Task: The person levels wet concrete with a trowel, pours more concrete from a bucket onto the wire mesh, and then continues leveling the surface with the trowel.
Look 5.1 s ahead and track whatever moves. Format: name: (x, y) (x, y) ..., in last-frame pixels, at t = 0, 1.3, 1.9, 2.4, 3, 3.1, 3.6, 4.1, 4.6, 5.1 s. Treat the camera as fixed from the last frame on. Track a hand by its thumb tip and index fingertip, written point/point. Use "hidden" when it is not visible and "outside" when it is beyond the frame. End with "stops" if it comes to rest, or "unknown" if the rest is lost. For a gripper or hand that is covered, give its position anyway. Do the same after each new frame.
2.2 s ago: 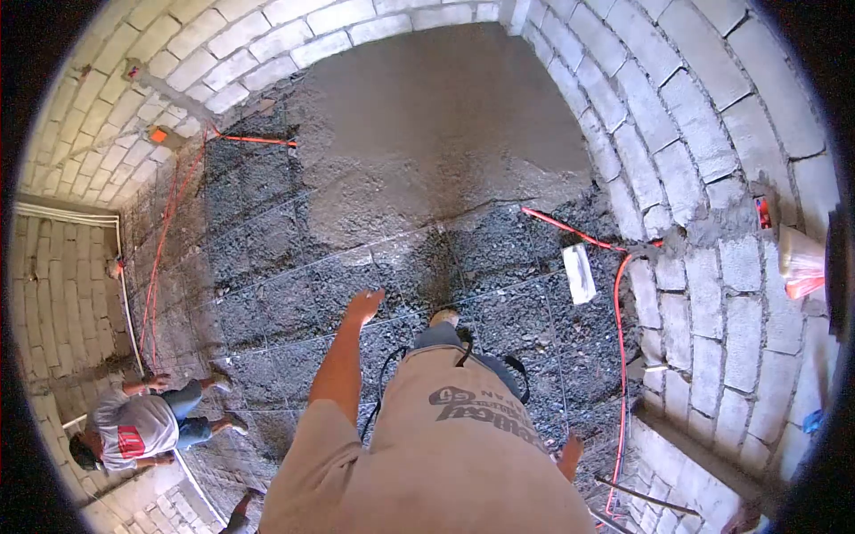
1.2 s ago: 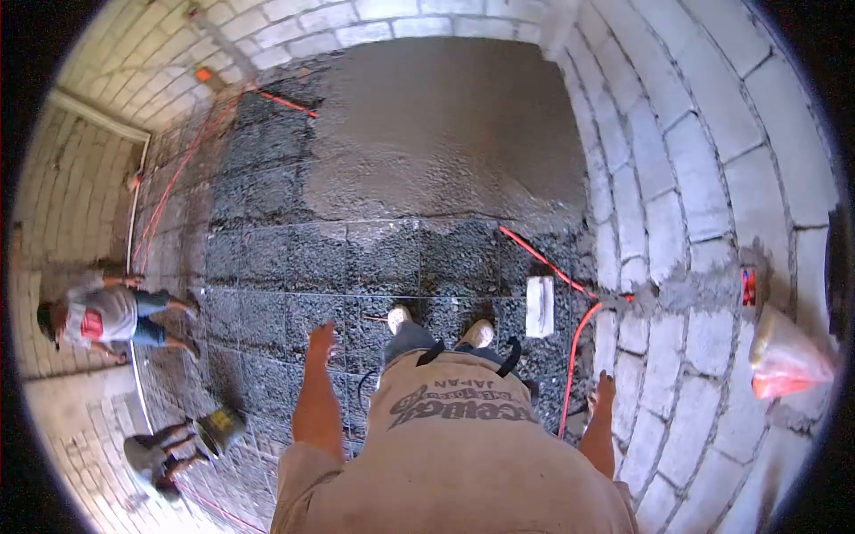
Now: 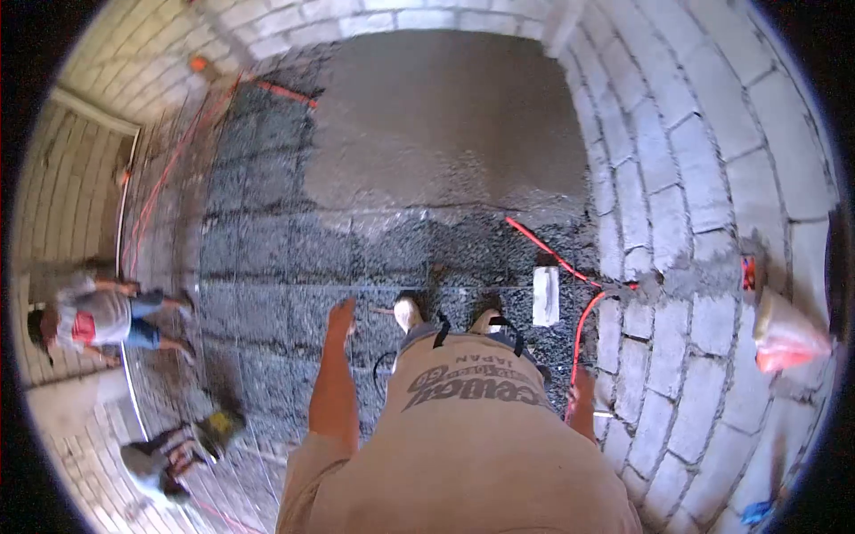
left hand: (351, 301)/(353, 308) (357, 322)/(356, 331) (374, 292)/(357, 292) (374, 276)/(352, 275) (418, 273)/(396, 274) (416, 274)/(394, 274) (378, 271)/(355, 271) (426, 281)/(405, 273) (382, 272)/(357, 272) (438, 283)/(416, 278)
right hand: (574, 374)/(577, 364) (586, 377)/(594, 367) (474, 285)/(477, 281) (438, 286)/(441, 281) stops

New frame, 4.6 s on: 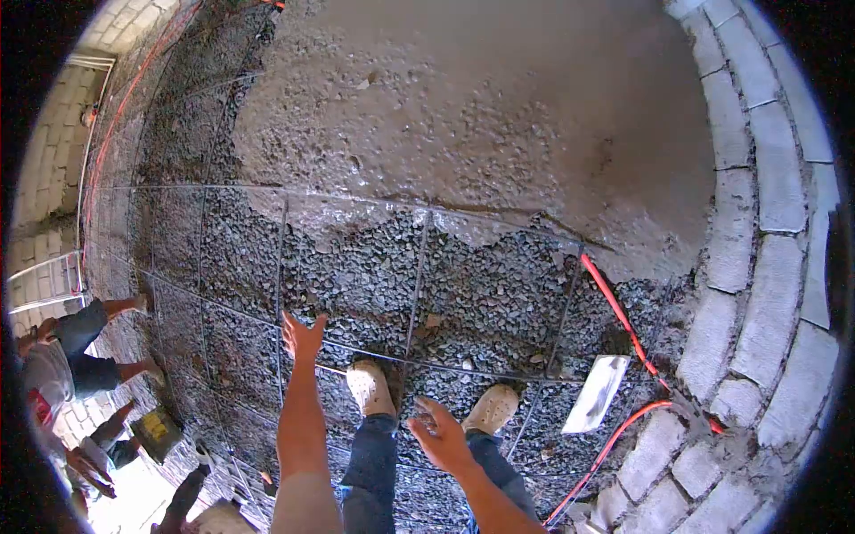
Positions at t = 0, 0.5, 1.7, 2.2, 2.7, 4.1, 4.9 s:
large cement-stained white bucket: (222, 519) (222, 519) (222, 519) (222, 519) (222, 519) (222, 519) (148, 262)
left hand: (324, 319)/(283, 311) (422, 378)/(383, 355) (370, 398)/(336, 382) (335, 349)/(303, 338) (333, 440)/(307, 422) (237, 466)/(246, 471) (207, 446)/(216, 453)
right hand: (410, 423)/(421, 400) (409, 421)/(418, 401) (504, 448)/(514, 416) (393, 457)/(405, 439) (438, 459)/(457, 433) (90, 249)/(112, 244) (80, 281)/(91, 298)

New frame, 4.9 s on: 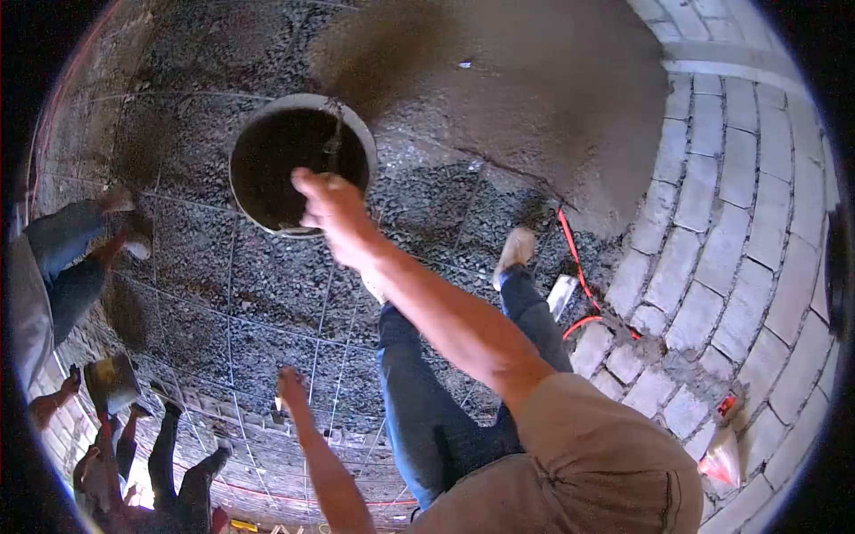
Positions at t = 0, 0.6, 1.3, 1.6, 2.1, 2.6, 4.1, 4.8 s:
large cement-stained white bucket: (302, 166) (367, 171) (366, 169) (378, 179) (417, 160) (456, 109) (516, 87) (412, 111)
left hand: (288, 367)/(295, 372) (273, 188)/(273, 194) (278, 183)/(282, 196) (297, 225)/(296, 241) (397, 204)/(370, 226) (519, 115)/(457, 114) (674, 127)/(676, 119) (396, 122)/(362, 132)
right hand: (300, 174)/(312, 196) (483, 170)/(483, 183) (425, 162)/(431, 164) (431, 144)/(446, 148) (531, 89)/(533, 93) (591, 100)/(584, 104) (615, 151)/(605, 153) (532, 131)/(537, 116)

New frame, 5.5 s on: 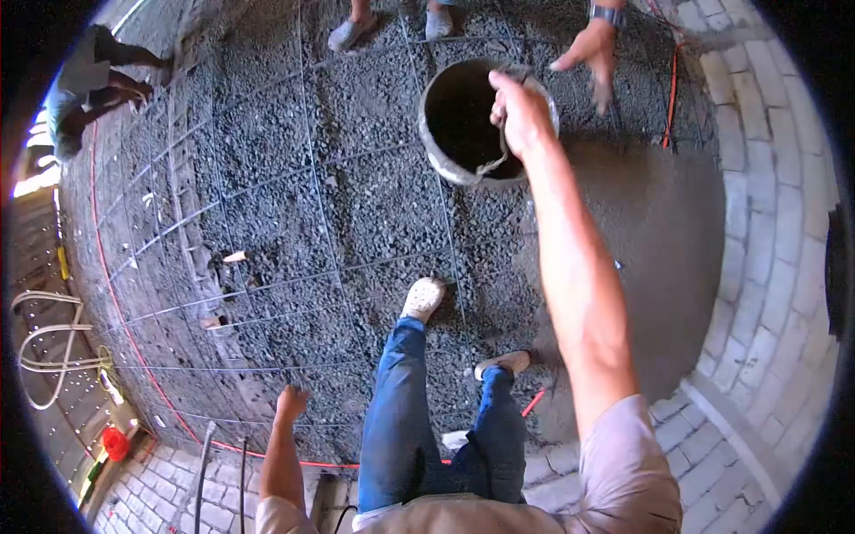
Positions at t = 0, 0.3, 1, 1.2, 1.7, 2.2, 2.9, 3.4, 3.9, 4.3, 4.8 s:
rectangular steel trowel: (456, 439) (456, 439) (456, 439) (456, 439) (456, 439) (468, 431) (600, 373) (634, 300) (635, 301) (632, 321) (619, 312)
large cement-stained white bucket: (486, 123) (498, 118) (197, 119) stops
left hand: (310, 389)/(302, 392) (327, 394)/(319, 397) (346, 336)/(337, 335) (389, 336)/(378, 333) (493, 428)/(490, 416) (497, 455)/(498, 444) (552, 399)/(548, 388) (569, 365)/(560, 356) (570, 363)/(561, 355) (568, 359)/(561, 352) (574, 356)/(566, 348)
right hand: (496, 77)/(504, 91) (463, 75)/(470, 82) (505, 383)/(513, 381) (503, 425)/(504, 425) (468, 449)/(469, 450) (464, 434)/(464, 436) (598, 382)/(604, 377) (626, 298)/(633, 287) (627, 295)/(632, 286) (628, 322)/(638, 319) (620, 314)/(621, 316)

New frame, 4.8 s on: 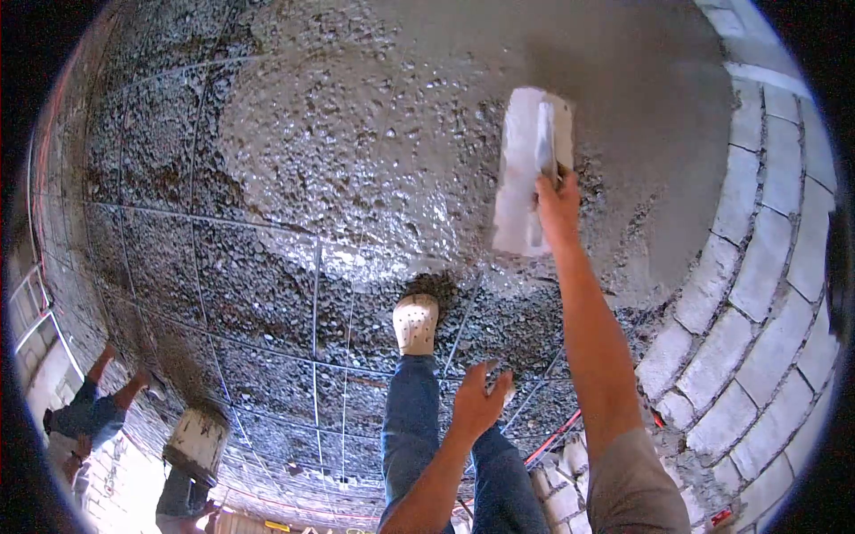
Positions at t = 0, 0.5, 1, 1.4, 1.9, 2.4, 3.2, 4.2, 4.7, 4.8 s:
rectangular steel trowel: (534, 171) (535, 132) (435, 105) (348, 140) (456, 79) (398, 133) (449, 59) (457, 27) (385, 161) (378, 192)
left hand: (506, 375)/(490, 365) (492, 363)/(476, 352) (495, 361)/(479, 351) (501, 362)/(485, 350) (499, 357)/(484, 346) (511, 356)/(493, 344) (507, 352)/(487, 340) (506, 341)/(490, 334) (520, 339)/(503, 327) (523, 339)/(507, 327)
right hand: (540, 174)/(549, 165) (536, 129)/(546, 125) (434, 102)/(445, 93) (350, 151)/(357, 127) (453, 79)/(464, 67) (397, 145)/(394, 123) (447, 55)/(462, 46) (453, 14)/(459, 10) (394, 172)/(380, 153) (385, 203)/(368, 181)

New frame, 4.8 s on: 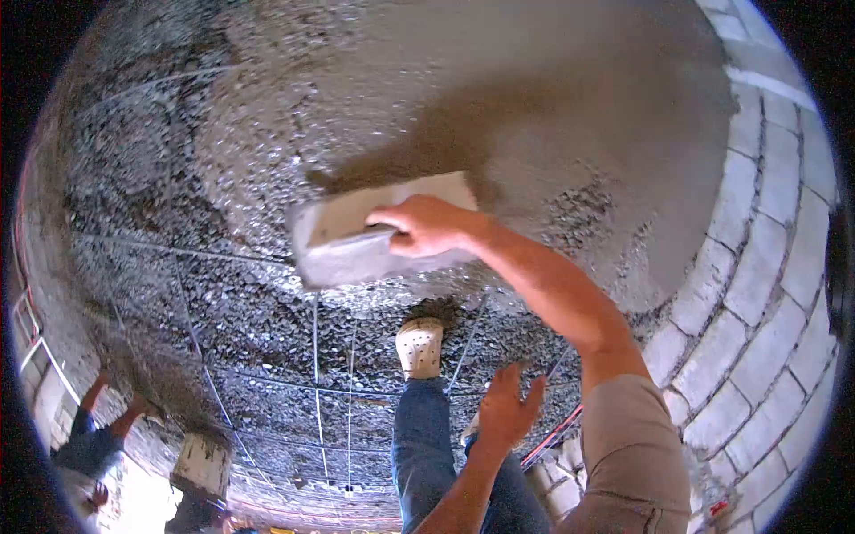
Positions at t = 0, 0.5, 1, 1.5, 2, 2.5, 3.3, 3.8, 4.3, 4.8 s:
rectangular steel trowel: (385, 230) (497, 130) (611, 208) (632, 262) (511, 151) (639, 176) (658, 270) (634, 219) (659, 231) (616, 190)
left hand: (543, 381)/(525, 366) (541, 392)/(525, 380) (536, 396)/(520, 387) (538, 400)/(520, 390) (536, 391)/(523, 378) (560, 377)/(546, 368) (570, 373)/(555, 370) (566, 375)/(553, 371) (558, 382)/(544, 374) (558, 387)/(543, 379)
right hand: (393, 242)/(371, 216) (481, 135)/(504, 120) (609, 204)/(624, 202) (638, 260)/(644, 257) (497, 159)/(509, 137) (638, 169)/(649, 168) (663, 272)/(663, 271) (634, 223)/(639, 212) (663, 231)/(660, 233) (624, 189)/(624, 182)

